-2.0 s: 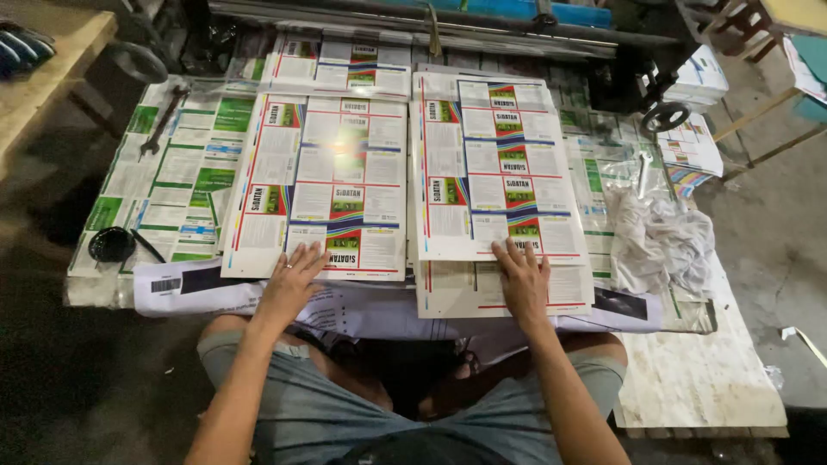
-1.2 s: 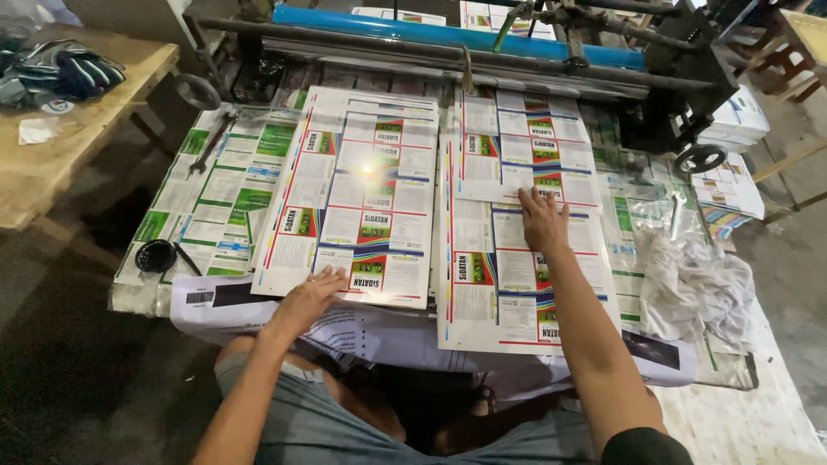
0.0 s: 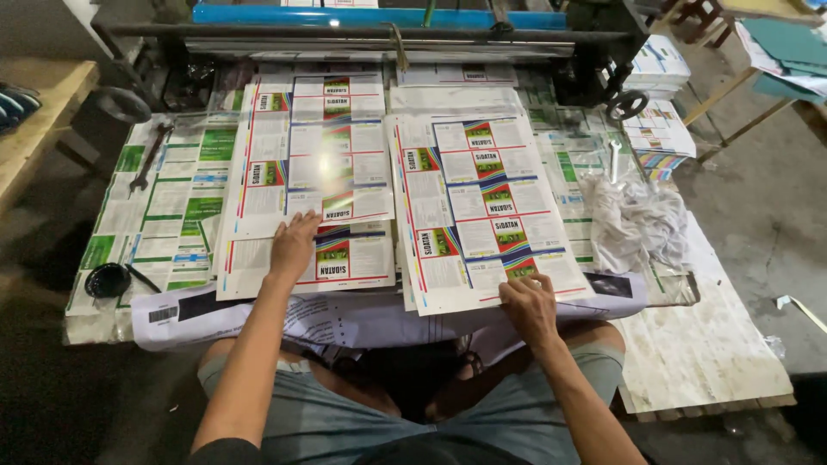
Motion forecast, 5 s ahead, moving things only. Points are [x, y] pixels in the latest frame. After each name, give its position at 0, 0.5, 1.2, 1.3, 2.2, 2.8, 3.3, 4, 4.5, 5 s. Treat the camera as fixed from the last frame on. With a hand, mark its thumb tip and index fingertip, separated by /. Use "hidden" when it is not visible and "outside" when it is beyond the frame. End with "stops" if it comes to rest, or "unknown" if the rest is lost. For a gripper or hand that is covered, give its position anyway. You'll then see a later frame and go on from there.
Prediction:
printed label sheet: [317, 149] [324, 127] [313, 89] [313, 89] hidden hidden hidden hidden hidden hidden
printed label sheet: [476, 204] [480, 191] [473, 173] [468, 163] [462, 118] [459, 86] [459, 86] hidden hidden hidden
printed label sheet: [323, 258] [323, 258] [323, 258] [323, 258] [303, 187] [304, 164] [308, 187] [312, 142] [328, 107] [309, 81]
printed label sheet: hidden [466, 290] [466, 290] [466, 290] [466, 290] [466, 290] [472, 188] [479, 198] [482, 175] [466, 168]
left hand: [313, 229]/[319, 216] [319, 203]/[325, 190] [324, 306]/[302, 271] [319, 313]/[305, 272] [306, 295]/[302, 270] [280, 245]/[277, 244] [300, 282]/[297, 260] [309, 218]/[315, 199] [324, 184]/[329, 160] [319, 297]/[306, 261]
right hand: [502, 292]/[506, 294] [505, 282]/[500, 272] [488, 279]/[482, 257] [484, 265]/[477, 240] [472, 181]/[467, 166] [490, 302]/[474, 261] [509, 260]/[508, 253] [490, 295]/[487, 275] [499, 272]/[488, 253] [487, 271]/[479, 251]

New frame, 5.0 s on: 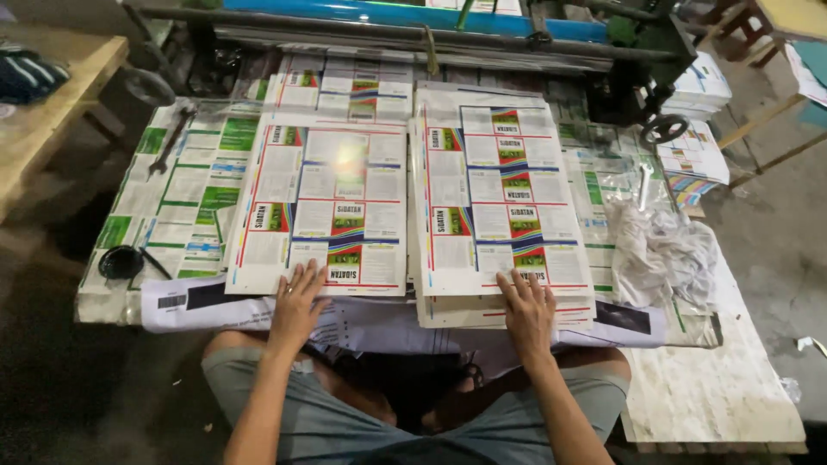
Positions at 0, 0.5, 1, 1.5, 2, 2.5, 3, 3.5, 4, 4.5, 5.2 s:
printed label sheet: [499, 191] [498, 156] [498, 131] [496, 112] [496, 112] hidden hidden hidden hidden hidden hidden
printed label sheet: [327, 204] [328, 197] [330, 195] [317, 190] [325, 178] [334, 135] [334, 126] [328, 105] [328, 105] hidden hidden
printed label sheet: [485, 311] [485, 311] [485, 311] [485, 311] [485, 311] [509, 257] [468, 229] [467, 253] [451, 259] [458, 241] [489, 149]
printed label sheet: hidden hidden hidden [325, 299] [325, 299] [325, 299] [325, 299] [325, 299] [325, 299] [282, 225] [324, 198]
left hand: [330, 304]/[322, 266] [328, 299]/[327, 272] [313, 300]/[322, 276] [291, 275]/[294, 248] [316, 265]/[322, 246] [329, 214]/[332, 198] [339, 195]/[339, 175] [355, 270]/[340, 239] [338, 307]/[330, 275] [332, 303]/[331, 274] [323, 301]/[331, 268]
right hand: [506, 296]/[500, 274] [508, 238]/[502, 218] [502, 197]/[498, 178] [497, 354]/[487, 302] [509, 354]/[495, 316] [517, 345]/[507, 329] [524, 341]/[500, 316] [514, 339]/[508, 316] [520, 328]/[513, 322] [505, 305]/[494, 288] [499, 223]/[492, 206]

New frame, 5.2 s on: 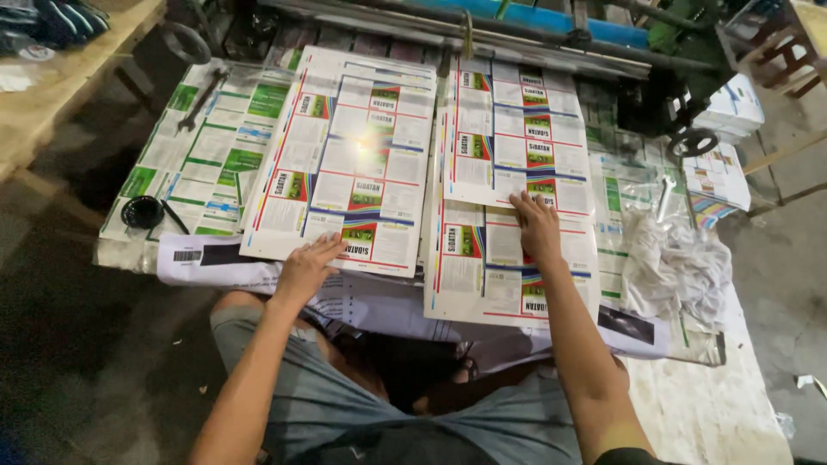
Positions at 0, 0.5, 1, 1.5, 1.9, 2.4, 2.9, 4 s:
printed label sheet: [519, 132] [522, 103] [522, 85] [522, 85] hidden hidden hidden hidden
printed label sheet: [351, 165] [352, 161] [356, 169] [346, 165] [360, 123] [374, 88] [381, 81] hidden
printed label sheet: [504, 261] [504, 261] [504, 261] [526, 221] [533, 206] [535, 175] [532, 170] [531, 114]
printed label sheet: hidden hidden hidden hidden [359, 215] [359, 215] [359, 215] [355, 163]
left hand: [335, 272]/[345, 241] [329, 264]/[339, 244] [323, 245]/[324, 238] [329, 256]/[335, 249] [336, 206]/[347, 195] [353, 160]/[366, 145] [366, 215]/[360, 193] [335, 273]/[345, 244]
right hand: [517, 211]/[512, 194] [505, 196]/[505, 173] [510, 319]/[505, 289] [521, 319]/[519, 313] [522, 319]/[515, 299] [528, 314]/[526, 300] [531, 294]/[524, 270] [519, 183]/[514, 161]

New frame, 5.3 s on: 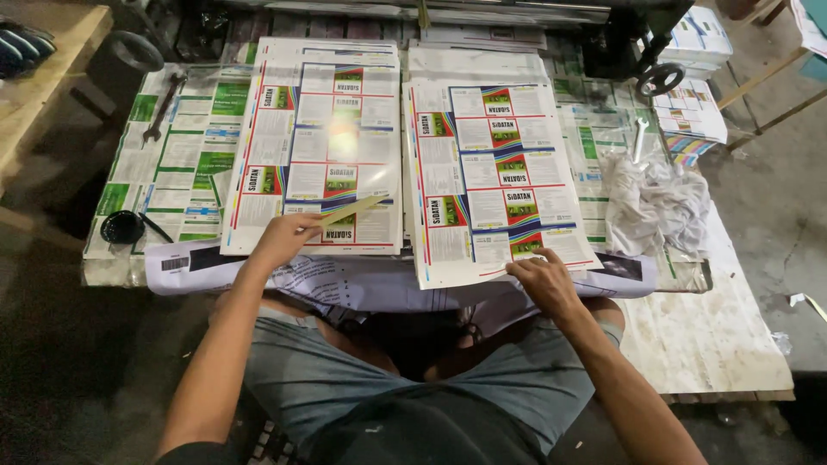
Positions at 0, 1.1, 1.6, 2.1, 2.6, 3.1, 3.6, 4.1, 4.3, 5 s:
printed label sheet: [323, 152] [331, 87] [340, 72] [331, 33] [331, 33] hidden hidden hidden hidden hidden
printed label sheet: [494, 178] [500, 153] [493, 94] [480, 132] [480, 91] [483, 74] [471, 42] [471, 42] hidden hidden
printed label sheet: hidden [326, 206] [326, 206] [326, 206] [322, 154] [321, 157] [318, 133] [325, 96] [329, 92] [333, 62]
printed label sheet: hidden hidden [466, 183] [466, 183] [466, 183] [466, 183] [466, 183] [468, 151] [468, 145] [483, 127]
left hand: [321, 232]/[322, 223] [332, 167]/[339, 153] [341, 146]/[348, 119] [343, 267]/[329, 229] [320, 258]/[322, 244] [306, 243]/[307, 219] [317, 231]/[320, 209] [324, 182]/[329, 163] [326, 174]/[331, 155] [338, 136]/[334, 107]
right hand: [520, 273]/[509, 267] [520, 273]/[514, 257] [537, 213]/[537, 191] [503, 244]/[499, 223] [496, 177]/[492, 161] [492, 150]/[492, 126] [501, 283]/[489, 253] [506, 277]/[499, 265] [506, 286]/[496, 268] [518, 256]/[517, 254]

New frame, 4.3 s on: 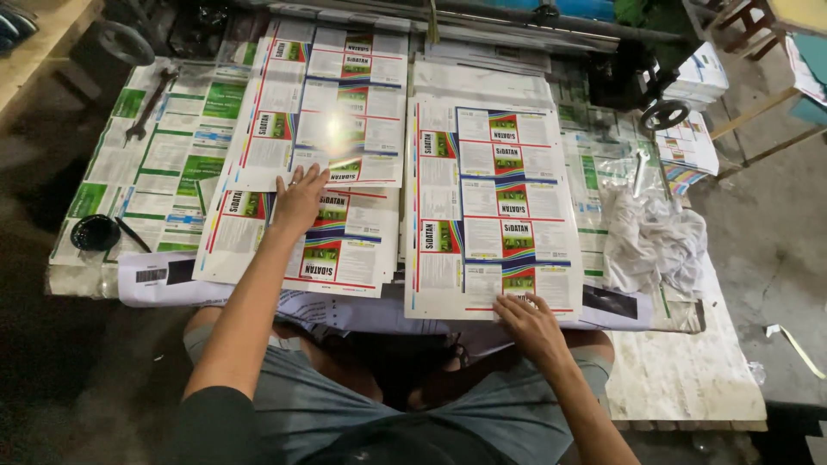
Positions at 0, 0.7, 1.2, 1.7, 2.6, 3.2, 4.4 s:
printed label sheet: [329, 106] [336, 74] [349, 50] [349, 50] hidden hidden hidden
printed label sheet: [492, 204] [505, 175] [528, 190] [509, 163] [505, 99] [502, 71] hidden
printed label sheet: [310, 243] [310, 243] [310, 243] [317, 192] [329, 161] [324, 153] [332, 88]
printed label sheet: hidden hidden [489, 299] [489, 299] [489, 299] [507, 212] [542, 209]
left hand: [320, 189]/[327, 170] [336, 149]/[333, 119] [334, 292]/[324, 245] [310, 288]/[319, 272] [287, 254]/[288, 244] [316, 244]/[320, 232] [346, 188]/[341, 165]
right hand: [505, 323]/[495, 303] [520, 293]/[519, 291] [528, 287]/[525, 276] [511, 263]/[504, 238] [493, 172]/[498, 146] [509, 322]/[495, 297] [559, 259]/[561, 250]

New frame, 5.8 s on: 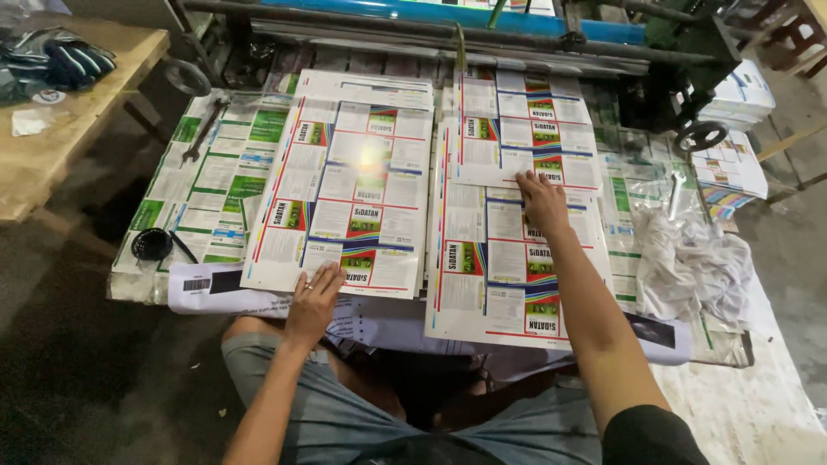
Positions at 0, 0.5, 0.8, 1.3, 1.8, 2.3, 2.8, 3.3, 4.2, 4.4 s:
printed label sheet: [349, 191] [341, 200] [351, 169] [370, 130] [372, 108] [376, 79] [376, 79] hidden hidden hidden
printed label sheet: [514, 258] [514, 258] [519, 242] [523, 235] [517, 195] [531, 185] [522, 150] [522, 126] [515, 89] [515, 89]
printed label sheet: hidden hidden [350, 260] [350, 260] [350, 260] [350, 260] [347, 190] [348, 188] [352, 151] [360, 135]
printed label sheet: hidden hidden hidden hidden [503, 281] [503, 281] [503, 281] [503, 281] [499, 240] [507, 227]
left hand: [335, 291]/[342, 269] [339, 292]/[343, 268] [349, 247]/[352, 228] [362, 199]/[366, 182] [373, 183]/[368, 154] [365, 307]/[355, 264] [344, 297]/[349, 274] [342, 288]/[347, 278] [345, 229]/[356, 215] [356, 210]/[365, 196]
right hand: [522, 190]/[518, 174] [500, 352]/[505, 309] [532, 352]/[516, 328] [525, 341]/[526, 329] [546, 292]/[543, 283] [534, 297]/[528, 272] [528, 230]/[523, 213] [530, 189]/[520, 170] [538, 335]/[534, 327] [541, 333]/[538, 321]

